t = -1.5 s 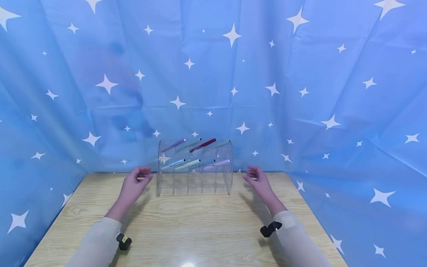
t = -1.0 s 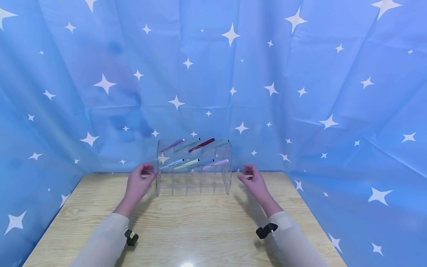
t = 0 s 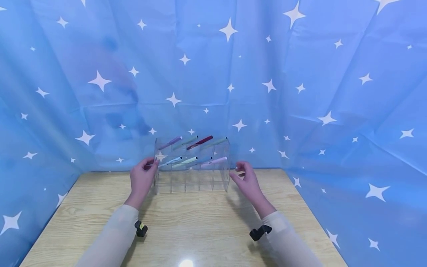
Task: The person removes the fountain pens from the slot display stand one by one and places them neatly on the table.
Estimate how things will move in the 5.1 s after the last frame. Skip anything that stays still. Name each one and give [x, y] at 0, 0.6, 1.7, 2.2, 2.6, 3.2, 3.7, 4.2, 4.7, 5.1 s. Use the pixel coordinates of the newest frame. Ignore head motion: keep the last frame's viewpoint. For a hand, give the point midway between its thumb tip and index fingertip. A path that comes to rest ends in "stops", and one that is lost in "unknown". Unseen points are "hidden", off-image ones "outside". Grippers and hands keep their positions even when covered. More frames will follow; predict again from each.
light purple fountain pen: [213, 162] [213, 162] [213, 161] [213, 160] [218, 158] [227, 157] [222, 160] [212, 169] [196, 181] [184, 191]
right hand: [238, 169] [230, 163] [220, 158] [219, 157] [227, 153] [239, 148] [232, 151] [221, 160] [203, 170] [189, 179]

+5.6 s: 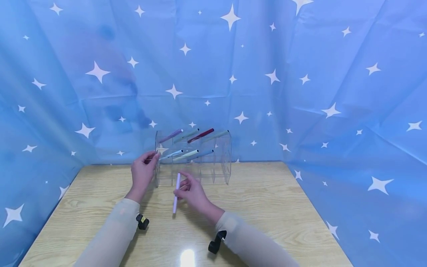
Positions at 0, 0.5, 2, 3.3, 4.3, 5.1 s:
light purple fountain pen: [177, 193] [166, 199] [161, 206] stops
right hand: [181, 181] [170, 187] [165, 196] [167, 196] [193, 172] [211, 153]

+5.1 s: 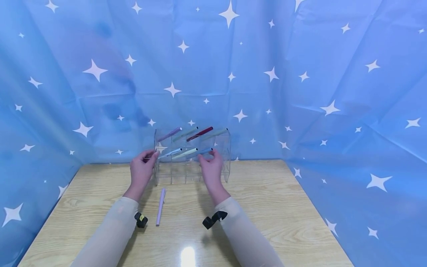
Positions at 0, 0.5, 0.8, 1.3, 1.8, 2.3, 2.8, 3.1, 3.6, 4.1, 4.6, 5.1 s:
blue fountain pen: [201, 154] [200, 153] [200, 153] [199, 153] [206, 149] [215, 146] [211, 151] [209, 154] [206, 164] [198, 175] [191, 183] [181, 194]
right hand: [210, 151] [205, 152] [203, 152] [202, 151] [209, 146] [218, 142] [223, 142] [220, 146] [215, 153] [206, 163] [198, 171] [186, 181]

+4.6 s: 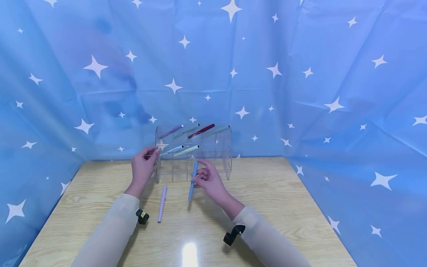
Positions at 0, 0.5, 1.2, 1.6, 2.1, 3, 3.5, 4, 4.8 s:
blue fountain pen: [193, 180] [183, 192] [172, 199] [170, 201] [167, 205] stops
right hand: [200, 169] [188, 179] [177, 187] [174, 190] [174, 193] [173, 192] [185, 177] [201, 155] [196, 149]

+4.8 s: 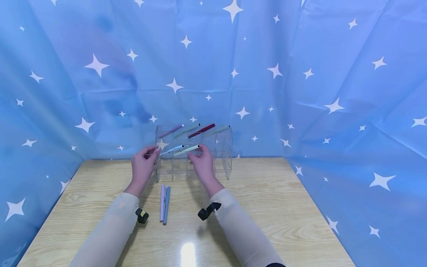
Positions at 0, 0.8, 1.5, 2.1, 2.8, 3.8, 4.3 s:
pale mint green fountain pen: [187, 151] [186, 150] [193, 145] [203, 145] [201, 155] [195, 172] [189, 182]
right hand: [196, 149] [191, 149] [198, 145] [207, 140] [211, 144] [201, 159] [193, 169]

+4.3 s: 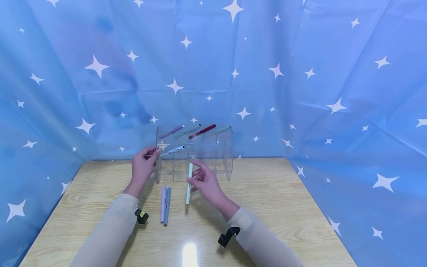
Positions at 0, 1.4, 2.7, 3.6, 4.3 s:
pale mint green fountain pen: [189, 183] [179, 199] [171, 205] stops
right hand: [194, 170] [184, 187] [175, 194] [177, 195] [178, 195]

